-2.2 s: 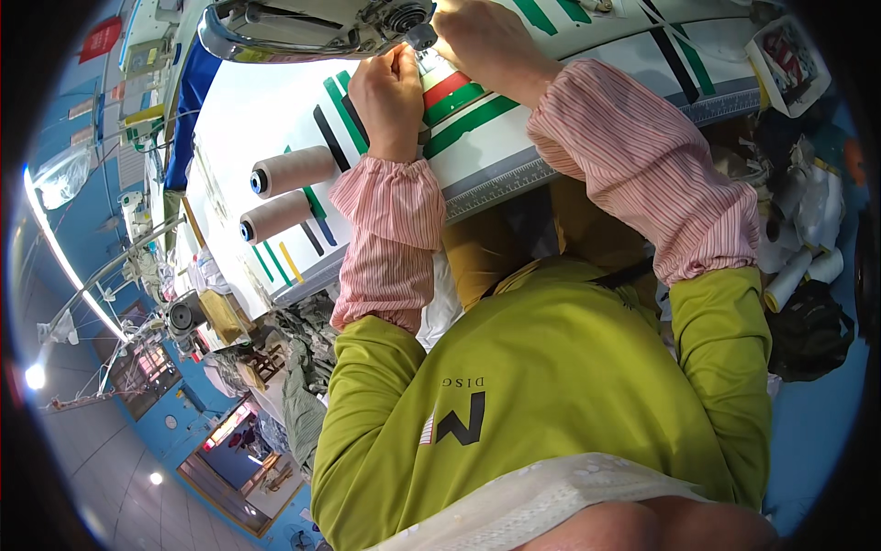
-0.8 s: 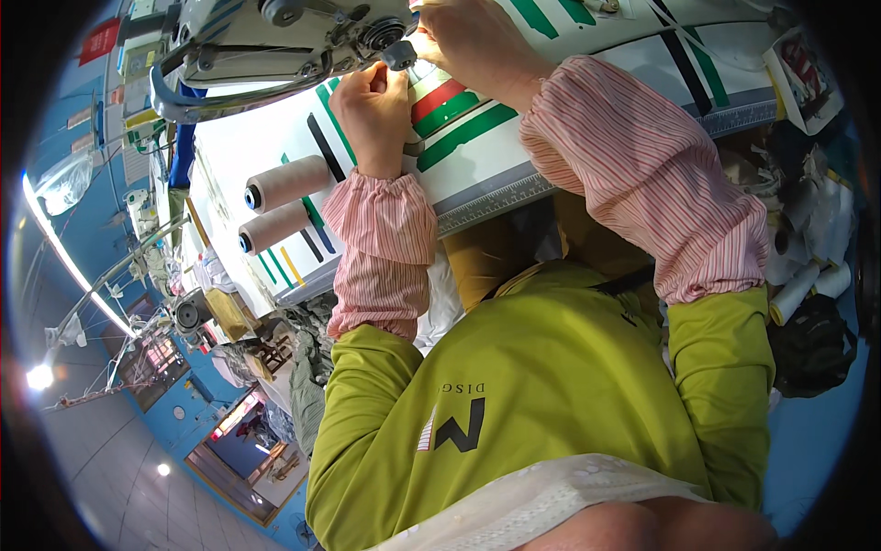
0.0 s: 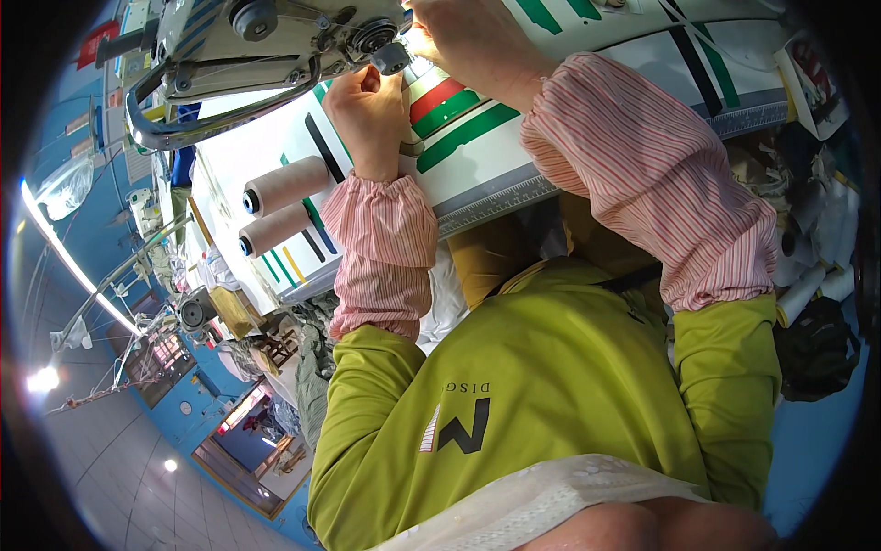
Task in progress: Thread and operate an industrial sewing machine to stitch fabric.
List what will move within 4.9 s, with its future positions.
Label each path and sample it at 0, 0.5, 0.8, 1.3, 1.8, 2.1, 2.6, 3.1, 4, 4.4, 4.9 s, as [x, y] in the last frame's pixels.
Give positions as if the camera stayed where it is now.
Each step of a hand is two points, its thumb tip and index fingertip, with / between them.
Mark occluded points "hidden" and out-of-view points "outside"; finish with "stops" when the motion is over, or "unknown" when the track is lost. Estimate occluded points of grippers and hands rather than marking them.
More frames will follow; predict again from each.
left hand: [395, 71]/[377, 90] [399, 72]/[378, 91] [390, 69]/[378, 76] [397, 73]/[378, 93] [389, 66]/[381, 66] [387, 64]/[381, 61] [399, 71]/[381, 89] [400, 71]/[384, 91] [391, 87]/[403, 88] [499, 122]/[517, 101] [584, 97]/[595, 58]

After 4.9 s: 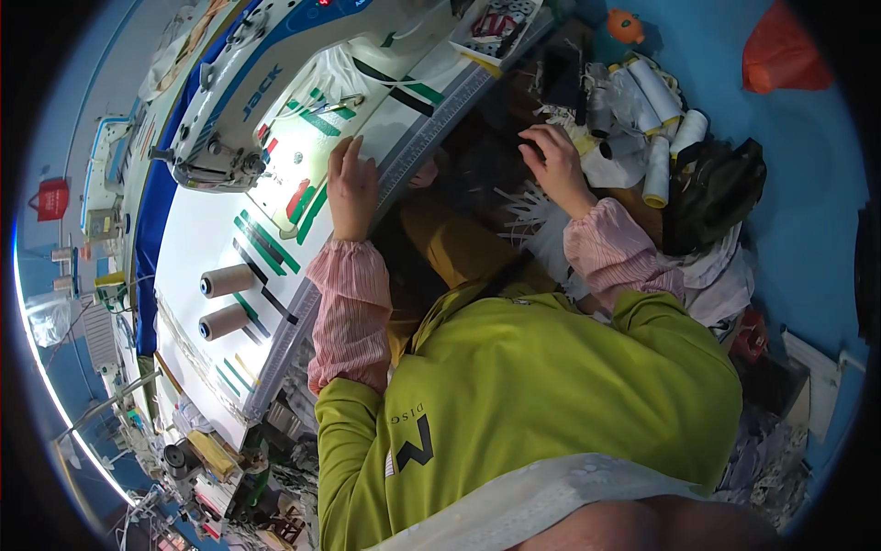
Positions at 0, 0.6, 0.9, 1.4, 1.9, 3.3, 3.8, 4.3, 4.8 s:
small metal bobbin: hidden hidden hidden hidden hidden [393, 166] [364, 201] [357, 228] [339, 241]
thin white thread: hidden hidden hidden hidden hidden hidden [377, 28] [348, 173] [347, 233]
left hand: [369, 162]/[362, 137] [371, 166]/[362, 144] [379, 169]/[371, 144] [391, 179]/[379, 148] [391, 182]/[380, 149] [406, 171]/[396, 158] [371, 208]/[361, 198] [362, 237]/[352, 219] [342, 252]/[327, 235]
right hand: [525, 150]/[525, 138] [535, 91]/[535, 80] [545, 18]/[545, 8] [495, 38]/[489, 31] [482, 48]/[475, 42] [410, 119]/[397, 112] [393, 65]/[394, 63] [360, 217]/[360, 208] unknown

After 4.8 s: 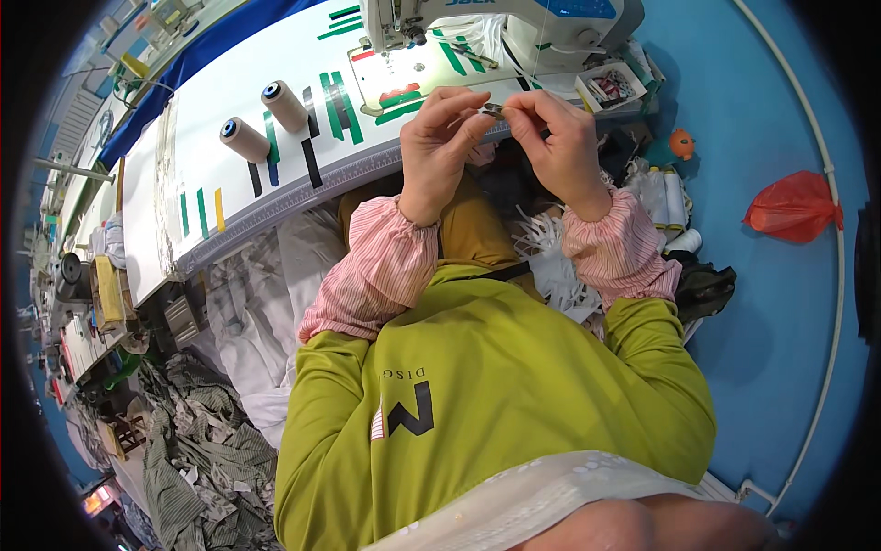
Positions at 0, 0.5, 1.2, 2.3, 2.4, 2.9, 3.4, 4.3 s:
small metal bobbin: [491, 110] [497, 110] [527, 92] [554, 2] outside outside outside outside
thin white thread: [504, 109] [506, 110] [522, 84] [552, 2] outside outside outside [496, 37]
left hand: [486, 119]/[488, 100] [483, 115]/[483, 112] [503, 71]/[508, 78] [554, 0]/[555, 8] outside outside outside [499, 41]/[494, 66]

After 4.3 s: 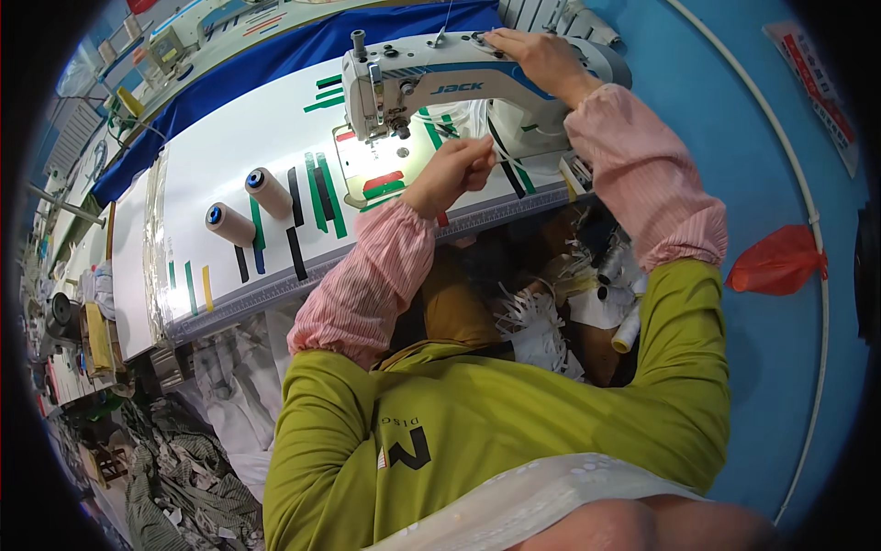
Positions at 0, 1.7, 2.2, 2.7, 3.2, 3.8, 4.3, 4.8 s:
beige thread cone: [231, 226] [231, 226] [231, 226] [253, 204] [336, 293] [346, 316] [71, 366] [77, 326]
beige thread cone: [270, 194] [270, 194] [270, 194] [277, 198] [374, 261] [327, 285] [70, 382] [69, 344]
left hand: [490, 135]/[483, 163] [398, 217]/[389, 226] [329, 236]/[310, 227] [279, 209]/[264, 206] [333, 296]/[356, 259] [353, 333]/[341, 277] [79, 355]/[66, 364] [83, 322]/[67, 330]
right hand: [509, 44]/[491, 30] outside [328, 177]/[281, 164] [283, 207]/[277, 163] [369, 255]/[372, 224] [363, 280]/[352, 254] [287, 251]/[276, 230] [291, 257]/[282, 240]

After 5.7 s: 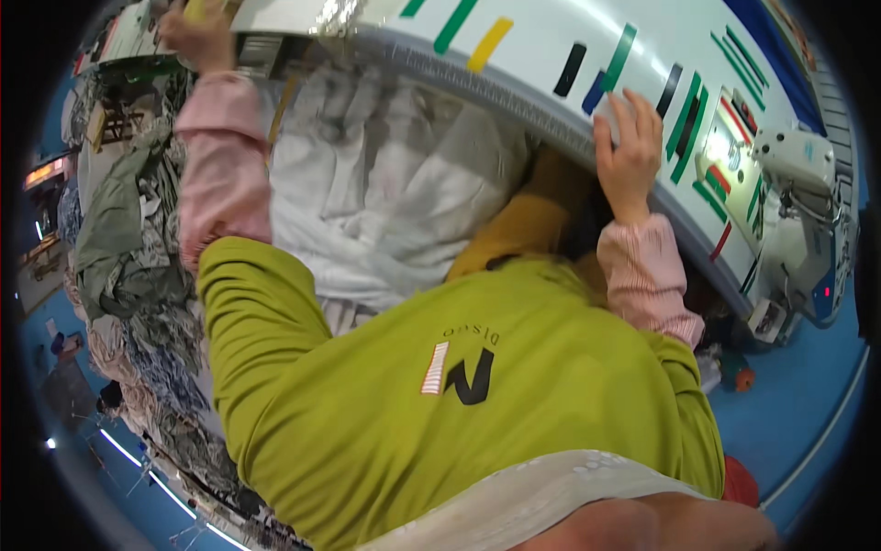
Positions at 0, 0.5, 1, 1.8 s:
left hand: [204, 11]/[172, 18] [457, 231]/[460, 198] [478, 216]/[480, 204] [420, 187]/[415, 181]
right hand: [596, 115]/[605, 94] [584, 116]/[598, 100] [607, 273]/[614, 260] [503, 226]/[497, 209]

